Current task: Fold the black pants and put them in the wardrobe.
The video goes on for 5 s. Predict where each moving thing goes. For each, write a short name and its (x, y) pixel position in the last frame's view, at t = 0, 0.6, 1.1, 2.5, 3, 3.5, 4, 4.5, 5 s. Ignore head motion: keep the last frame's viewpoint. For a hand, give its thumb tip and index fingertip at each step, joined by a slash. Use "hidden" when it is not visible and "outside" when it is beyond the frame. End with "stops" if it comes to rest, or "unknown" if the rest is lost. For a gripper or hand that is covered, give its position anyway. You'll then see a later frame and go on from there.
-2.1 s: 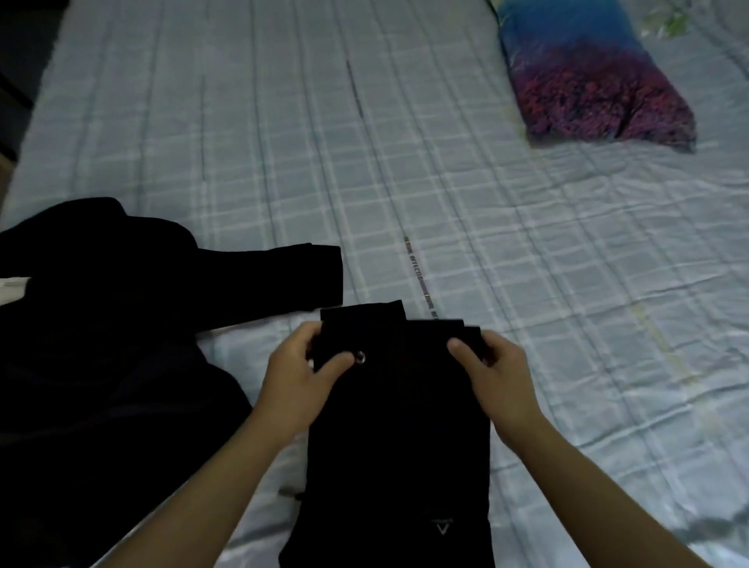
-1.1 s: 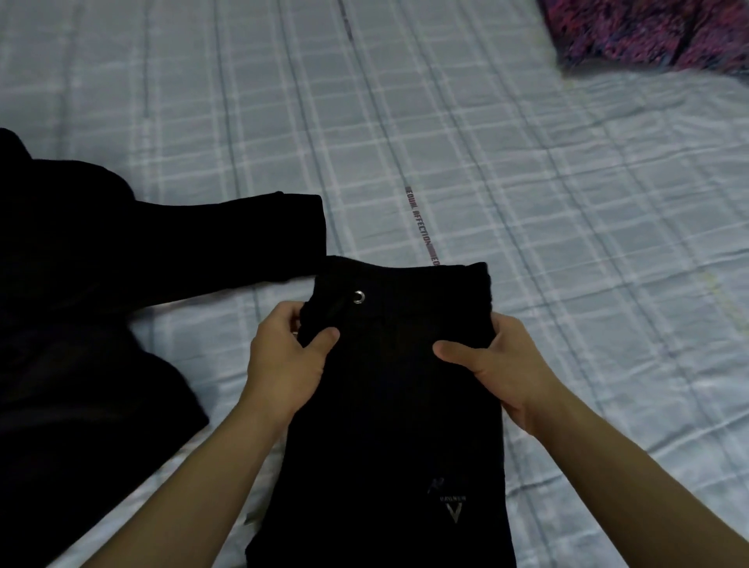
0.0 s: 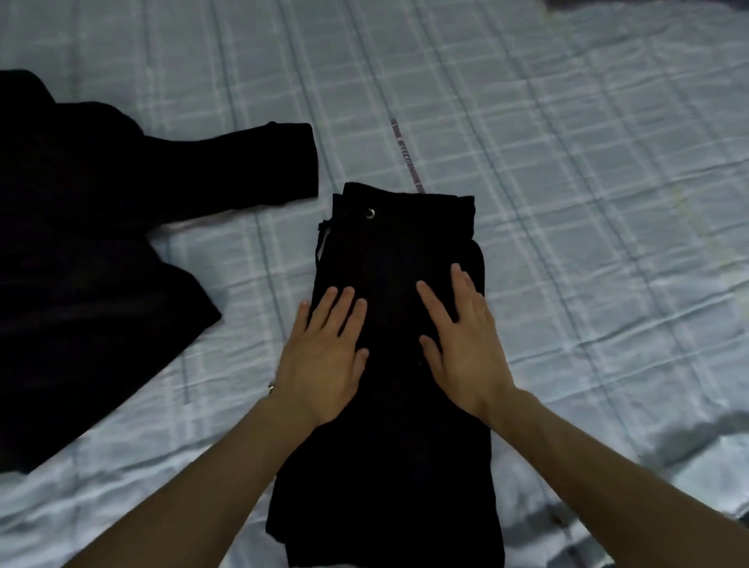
black pants: (396, 381) (384, 394) (398, 344) (403, 241) (397, 257) (395, 230) hidden hidden hidden
left hand: (364, 346)/(359, 300) outside/(345, 495) (325, 436)/(343, 409) (376, 280)/(384, 269) (345, 359)/(366, 310) (310, 284)/(333, 243) unknown
right hand: (424, 336)/(426, 283) outside/(419, 477) (480, 442)/(458, 407) (413, 301)/(415, 246) (431, 361)/(415, 297) (464, 296)/(444, 247) unknown

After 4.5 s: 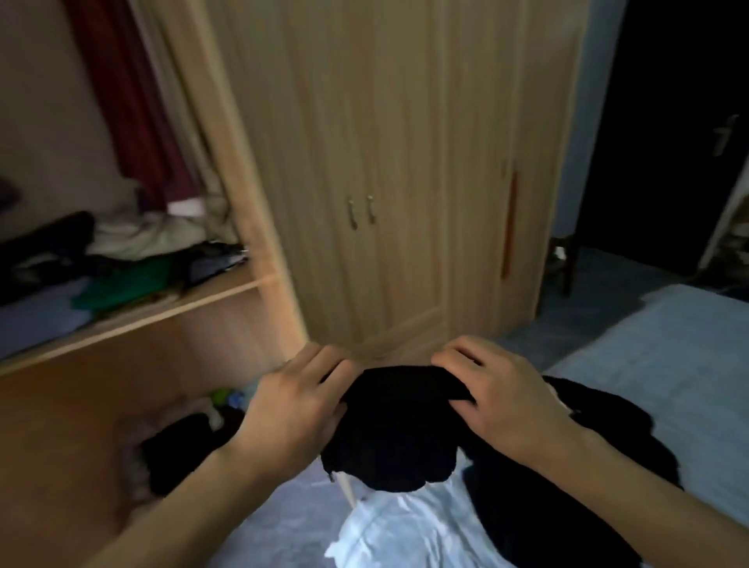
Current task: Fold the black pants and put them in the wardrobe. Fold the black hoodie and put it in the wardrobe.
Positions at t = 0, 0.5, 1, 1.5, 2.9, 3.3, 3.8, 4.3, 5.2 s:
black pants: (394, 427) outside outside (21, 258) (107, 277) (90, 264) (79, 266) (79, 266) hidden
left hand: (333, 406)/(350, 381) outside outside outside (118, 276)/(116, 267) (111, 277)/(123, 280) (138, 260)/(144, 260) (238, 324)/(256, 314) (443, 425)/(463, 414)
right hand: (451, 406)/(436, 368) (70, 380)/(39, 358) (17, 323)/outside (76, 240)/(58, 226) (120, 276)/(125, 260) (118, 279)/(128, 272) (137, 259)/(158, 248) (233, 322)/(262, 307) (449, 489)/(504, 501)

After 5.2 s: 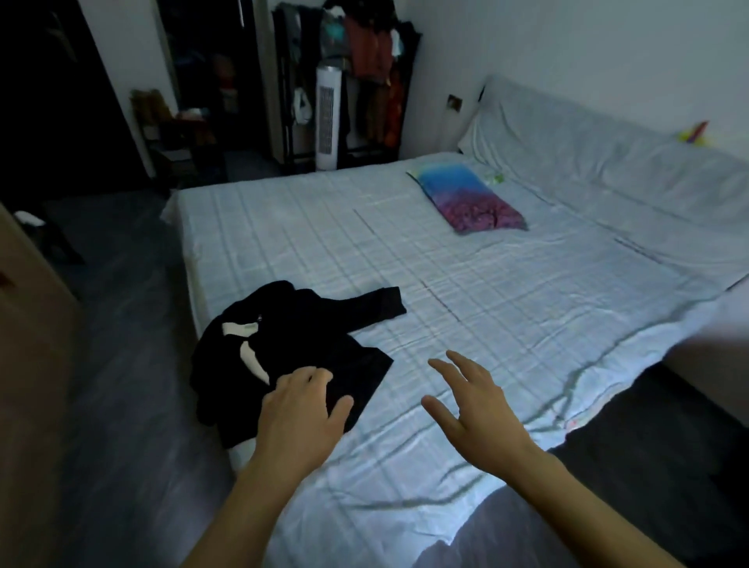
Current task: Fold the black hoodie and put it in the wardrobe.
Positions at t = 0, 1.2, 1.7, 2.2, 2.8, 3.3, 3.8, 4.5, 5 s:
black hoodie with white print: (293, 345) (293, 345) (293, 345) (301, 348) (335, 340) (370, 343) (415, 359) (418, 332) (429, 368)
left hand: (348, 391)/(331, 371) (358, 399)/(334, 391) (345, 434)/(330, 408) (318, 391)/(310, 376) (304, 343)/(307, 311) (373, 316)/(361, 316) (386, 358)/(396, 338) (410, 353)/(421, 332) (383, 401)/(392, 375)
right hand: (425, 396)/(431, 358) (384, 374)/(372, 361) (379, 392)/(361, 372) (365, 352)/(361, 353) (408, 298)/(402, 292) (463, 268)/(456, 263) (509, 315)/(511, 298) (522, 261)/(521, 257) (534, 314)/(526, 289)

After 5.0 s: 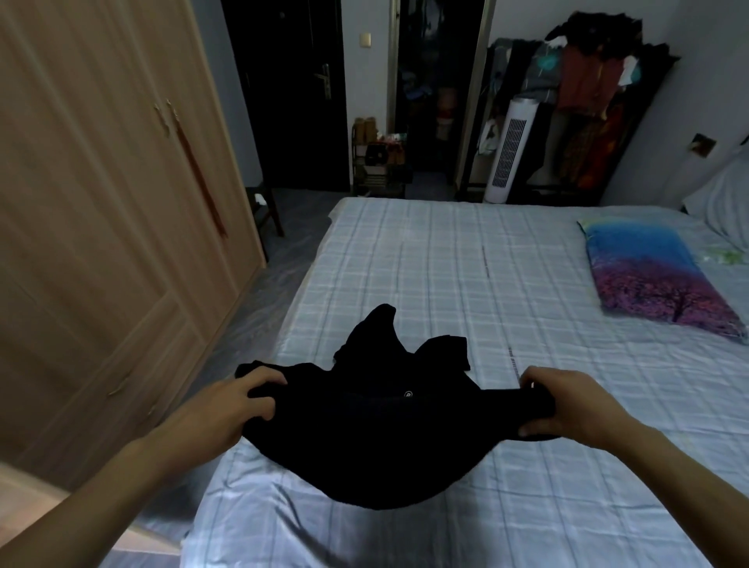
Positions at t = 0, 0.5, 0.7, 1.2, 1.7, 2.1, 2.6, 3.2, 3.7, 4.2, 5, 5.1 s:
black hoodie with white print: (380, 427) (377, 399) (380, 400) (386, 385) (399, 379) (404, 313) (488, 293) (577, 331) (480, 284) (426, 415) stops
left hand: (246, 415)/(279, 400) (258, 477)/(272, 373) (254, 425)/(260, 375) (236, 397)/(232, 382) (258, 360)/(276, 340) (243, 224)/(255, 214) (195, 17)/outside (269, 16)/outside (351, 158)/(359, 147) (386, 275)/(380, 259) (388, 477)/(400, 451) (391, 476)/(403, 449)
right hand: (523, 437)/(531, 399) (548, 388)/(538, 376) (551, 385)/(538, 369) (569, 380)/(549, 362) (573, 376)/(557, 355) (638, 282)/(628, 252) outside outside (673, 168)/(679, 157) (515, 260)/(527, 245) (488, 473)/(484, 451) (494, 477)/(486, 449)

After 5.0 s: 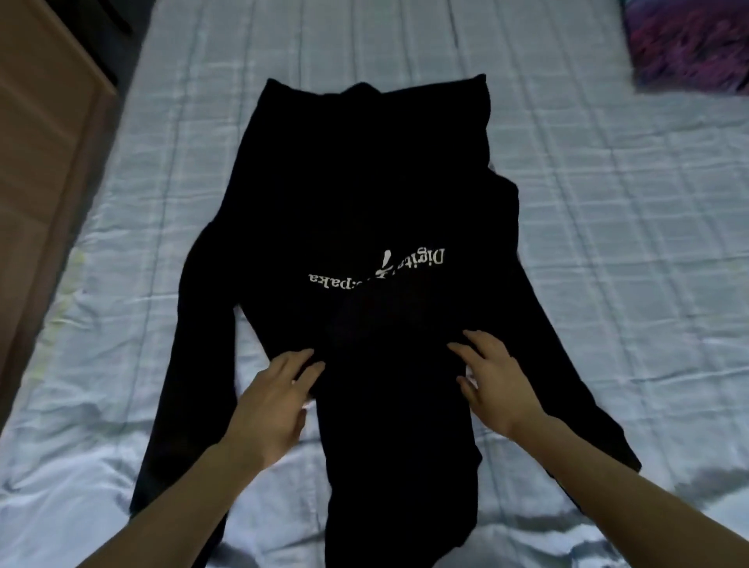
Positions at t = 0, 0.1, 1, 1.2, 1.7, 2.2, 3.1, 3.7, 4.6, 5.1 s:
black hoodie with white print: (374, 281) (374, 281) (381, 268) (380, 246) (375, 251) (375, 238) (376, 236) (372, 225) (385, 101) (383, 113)
left hand: (300, 414)/(318, 369) (307, 409)/(324, 363) (320, 358)/(336, 346) (307, 278)/(314, 283) (321, 296)/(311, 272) (296, 279)/(286, 296) (313, 369)/(312, 332) (232, 329)/(259, 289) unknown
right hand: (461, 378)/(454, 344) (469, 378)/(457, 339) (451, 347)/(436, 335) (459, 278)/(452, 281) (450, 288)/(455, 268) (438, 273)/(467, 277) (447, 344)/(437, 320) (505, 306)/(480, 278) unknown

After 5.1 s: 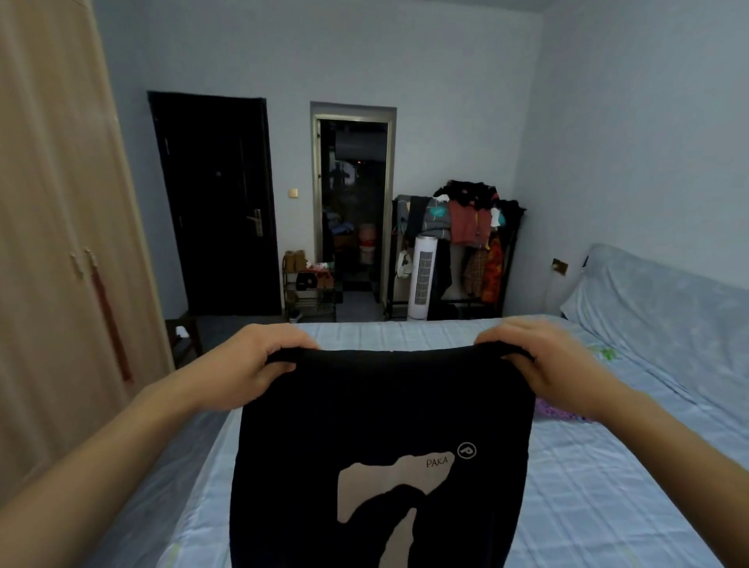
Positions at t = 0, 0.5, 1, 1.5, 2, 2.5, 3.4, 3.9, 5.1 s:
black hoodie with white print: (384, 457) (415, 428) (417, 389) (419, 420) (452, 448) (462, 448) (450, 443) (428, 470) (459, 509)
left hand: (296, 364)/(325, 358) (310, 327)/(326, 336) (390, 265)/(406, 258) (408, 300)/(416, 298) (463, 332)/(435, 254) (450, 433)/(449, 364) (428, 337)/(425, 294) (413, 349)/(416, 307) (353, 394)/(366, 370)
right hand: (508, 353)/(480, 348) (538, 302)/(513, 309) (466, 268)/(449, 265) (474, 315)/(453, 321) (464, 346)/(426, 294) (484, 325)/(464, 290) (489, 337)/(485, 309) (471, 452)/(476, 438) (539, 474)/(548, 467)

